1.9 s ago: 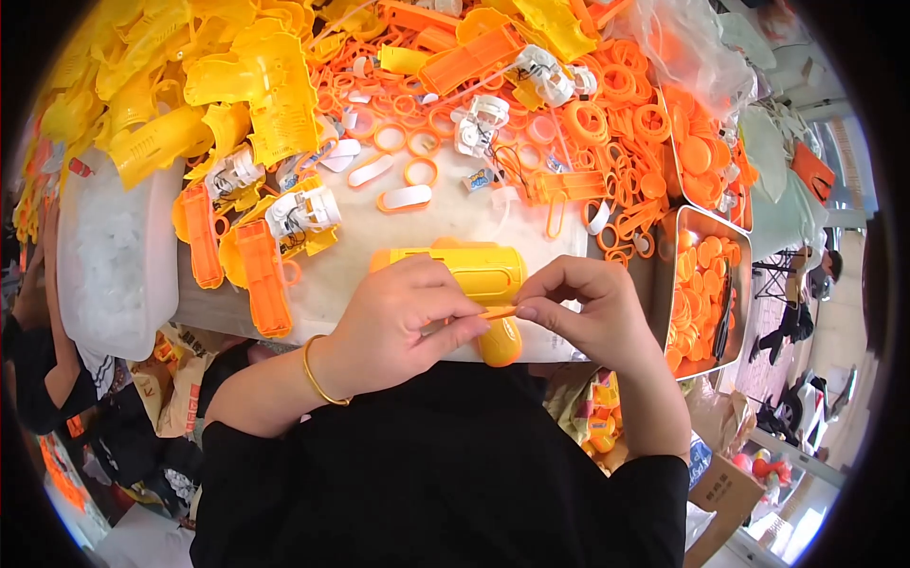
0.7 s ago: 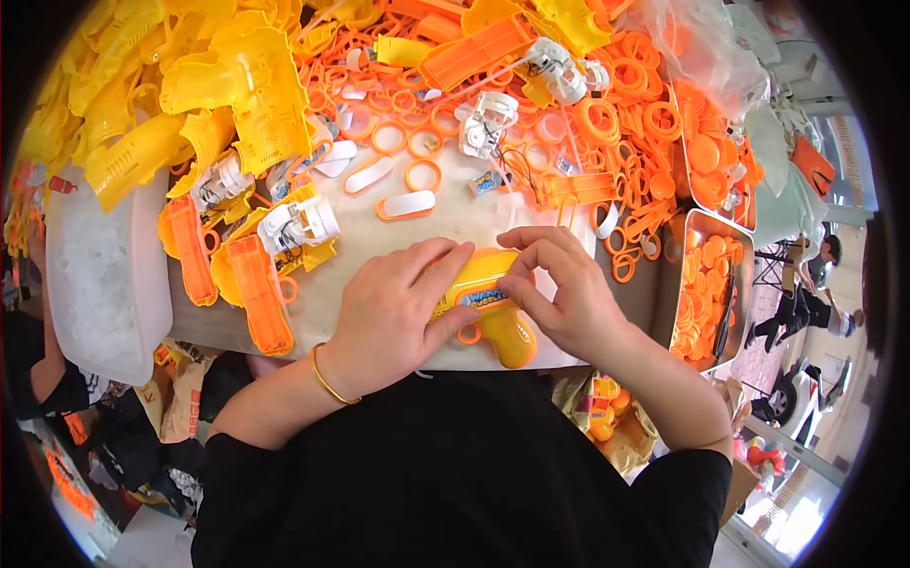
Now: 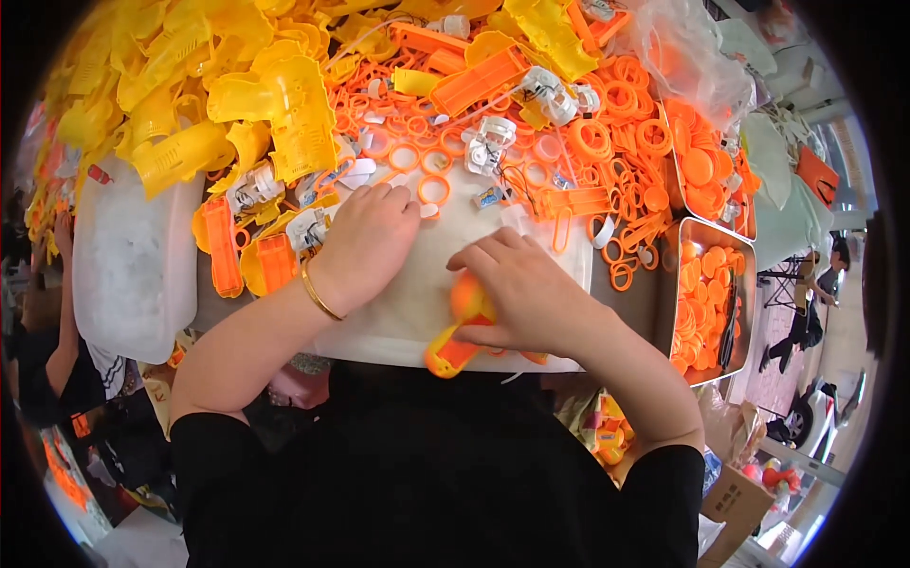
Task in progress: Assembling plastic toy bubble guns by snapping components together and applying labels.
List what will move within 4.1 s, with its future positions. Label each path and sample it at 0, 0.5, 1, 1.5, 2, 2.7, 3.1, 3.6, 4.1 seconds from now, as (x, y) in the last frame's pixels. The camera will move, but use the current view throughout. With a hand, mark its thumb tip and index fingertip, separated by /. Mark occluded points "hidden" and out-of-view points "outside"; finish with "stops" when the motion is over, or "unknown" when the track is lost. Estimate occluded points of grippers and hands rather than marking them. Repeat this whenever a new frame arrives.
assembled yellow bubble gun: (476, 315) (496, 310) (508, 309) (501, 305) (586, 357) hidden hidden hidden hidden
oval orange label plate: (425, 212) (462, 297) (511, 312) (494, 308) (573, 370) hidden hidden hidden hidden
bubble gun body with orange grip and white motor: (282, 251) (282, 251) (282, 251) (282, 251) (282, 251) (306, 247) (408, 255) (405, 283) (396, 275)
left hand: (405, 228)/(420, 206) (437, 300)/(444, 295) (498, 333)/(509, 261) (484, 316)/(484, 268) (477, 337)/(497, 273) (299, 250)/(281, 208) (414, 265)/(408, 213) (350, 276)/(349, 236) (126, 254)/(118, 248)
right hand: (465, 329)/(459, 265) (490, 286)/(490, 266) (540, 313)/(552, 308) (511, 310)/(531, 268) (587, 394)/(614, 320) (381, 276)/(386, 256) (433, 338)/(423, 329) (454, 342)/(430, 339) (461, 273)/(448, 269)

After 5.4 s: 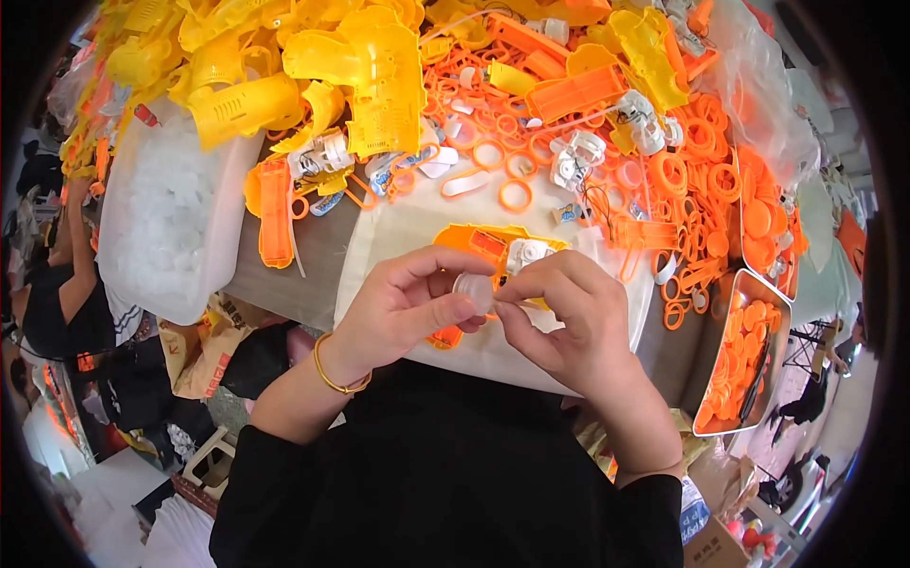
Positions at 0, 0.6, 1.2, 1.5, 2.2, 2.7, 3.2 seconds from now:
bubble gun body with orange grip and white motor: (486, 256) (486, 256) (486, 256) (486, 256) (498, 262) (507, 271) (507, 268)
clear plastic cap: (473, 294) (495, 295) (537, 299) (552, 291) (538, 295) stops
left hand: (466, 304)/(484, 265) (492, 307)/(507, 284) (526, 304)/(538, 288) (539, 312)/(544, 297) (515, 304)/(547, 251) (513, 305)/(547, 254) (508, 309)/(543, 251)
right hand: (506, 305)/(509, 294) (511, 314)/(520, 300) (518, 334)/(543, 278) (562, 305)/(588, 284) (549, 311)/(557, 313) (546, 322)/(550, 316) (544, 322)/(549, 318)

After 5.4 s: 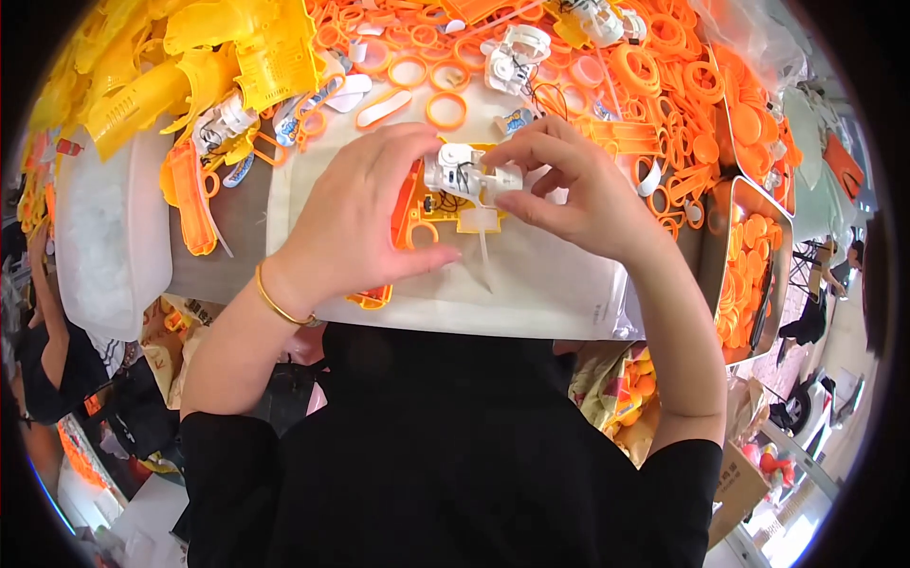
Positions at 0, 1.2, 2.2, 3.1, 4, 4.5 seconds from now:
bubble gun body with orange grip and white motor: (429, 196) (417, 198) (430, 199) (440, 182) (380, 215) (380, 215)
yellow vented gun shell half: (138, 106) (138, 106) (138, 106) (138, 106) (138, 106) (143, 85)
left hand: (445, 249)/(440, 147) (428, 257)/(430, 148) (416, 250)/(440, 225) (439, 243)/(463, 219) (134, 125)/(120, 78) (131, 119)/(113, 85)
right hand: (507, 206)/(493, 166) (505, 198)/(471, 167) (515, 237)/(519, 224) (494, 59)/(503, 57) (508, 129)/(495, 104) outside

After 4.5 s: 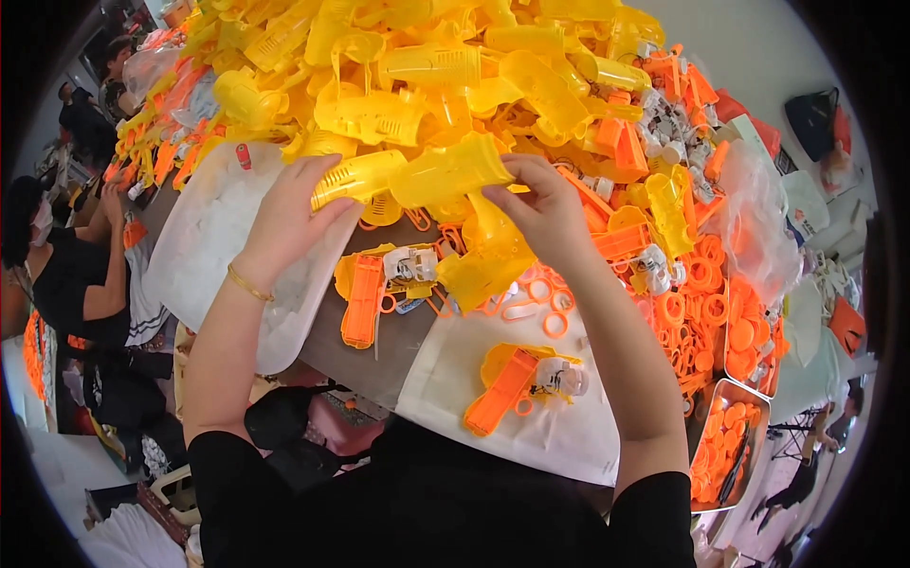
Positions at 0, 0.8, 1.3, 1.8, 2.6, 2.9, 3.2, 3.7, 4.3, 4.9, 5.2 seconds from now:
bubble gun body with orange grip and white motor: (520, 378) (520, 378) (518, 402) (512, 394) (533, 367) (545, 374) (539, 390) (514, 381) (524, 399) (532, 407) (532, 410)
clear plastic cap: hidden hidden hidden hidden hidden hidden hidden (526, 321) (539, 343) (546, 354) (548, 360)
yellow vented gun shell half: (449, 170) (577, 350) (539, 379) (532, 372) (549, 335) (567, 341) (538, 352) (488, 355) (504, 376) (511, 384) (510, 389)
yellow vented gun shell half: (355, 177) (378, 203) stops
left hand: (343, 203)/(339, 159) (544, 381)/(563, 296) (512, 403)/(532, 347) (528, 400)/(525, 344) (525, 409)/(528, 376) (530, 403)/(534, 397) (544, 397)/(550, 331) (503, 335)/(514, 318) (495, 342)/(521, 354) (510, 357)/(528, 363) (508, 362)/(531, 369)
right hand: (487, 193)/(489, 176) (620, 380)/(602, 376) (574, 408)/(585, 357) (576, 410)/(586, 382) (579, 374)/(567, 359) (600, 376)/(592, 348) (558, 407)/(571, 368) (523, 451)/(562, 382) (530, 464)/(551, 406) (536, 472)/(552, 415) (536, 475)/(551, 420)

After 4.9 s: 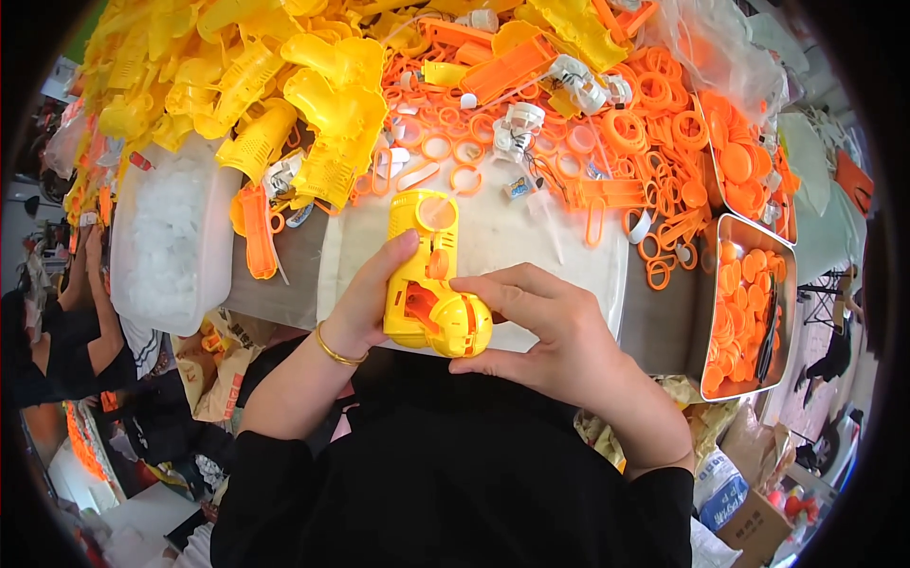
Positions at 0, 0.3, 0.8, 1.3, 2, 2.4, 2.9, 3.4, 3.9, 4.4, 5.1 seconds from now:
bubble gun body with orange grip and white motor: (435, 284) (435, 288) (410, 261) (429, 253) (453, 269) (464, 266) (458, 257) (469, 323) (469, 331) (477, 358) (482, 364)
clear plastic cap: (435, 213) (437, 218) (398, 192) (432, 190) (459, 203) (487, 208) hidden hidden hidden hidden hidden
yellow vented gun shell half: (407, 263) (405, 269) (375, 240) (400, 232) (434, 248) (444, 245) (425, 273) (450, 299) (456, 306) (470, 332) (475, 340)
left hand: (406, 233)/(447, 236) (405, 238)/(451, 242) (381, 224)/(402, 199) (411, 213)/(418, 188) (476, 350)/(486, 271) (471, 283)/(457, 211) (441, 321)/(431, 229) (458, 354)/(446, 256) (454, 361)/(452, 256) (460, 389)/(489, 284) (464, 390)/(491, 288)
right hand: (463, 372)/(456, 288) (463, 376)/(453, 295) (457, 363)/(481, 255) (475, 335)/(481, 273) (478, 341)/(485, 276) (499, 337)/(502, 278) (531, 355)/(534, 275) (512, 392)/(525, 262) (517, 369)/(532, 301) (526, 384)/(538, 323) (529, 401)/(547, 338)

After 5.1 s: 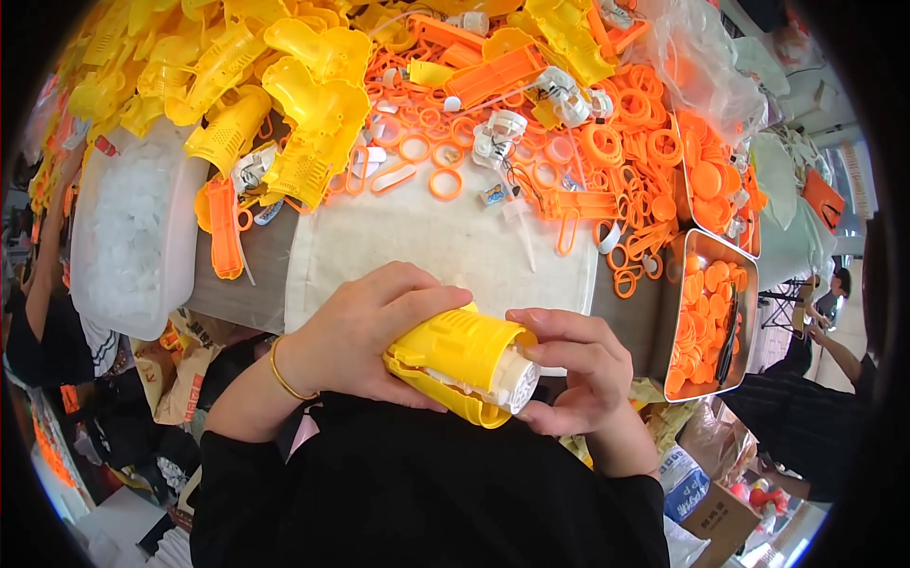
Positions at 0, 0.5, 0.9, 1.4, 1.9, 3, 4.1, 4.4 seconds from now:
bubble gun body with orange grip and white motor: (462, 372) (461, 379) (460, 379) (456, 343) (458, 341) (455, 373) (449, 368) (448, 363)
yellow vented gun shell half: (455, 348) (457, 355) (458, 355) (442, 365) (444, 363) (434, 391) (430, 403) (430, 398)
left hand: (441, 396)/(472, 297) (435, 406)/(472, 308) (437, 400)/(467, 310) (439, 394)/(460, 303) (442, 397)/(458, 299) (436, 425)/(460, 333) (449, 403)/(461, 310) (442, 425)/(460, 308)
right hand: (509, 407)/(528, 347) (506, 404)/(523, 350) (506, 408)/(526, 352) (497, 399)/(511, 316) (500, 382)/(514, 311) (475, 429)/(489, 322) (488, 397)/(498, 348) (485, 385)/(490, 356)

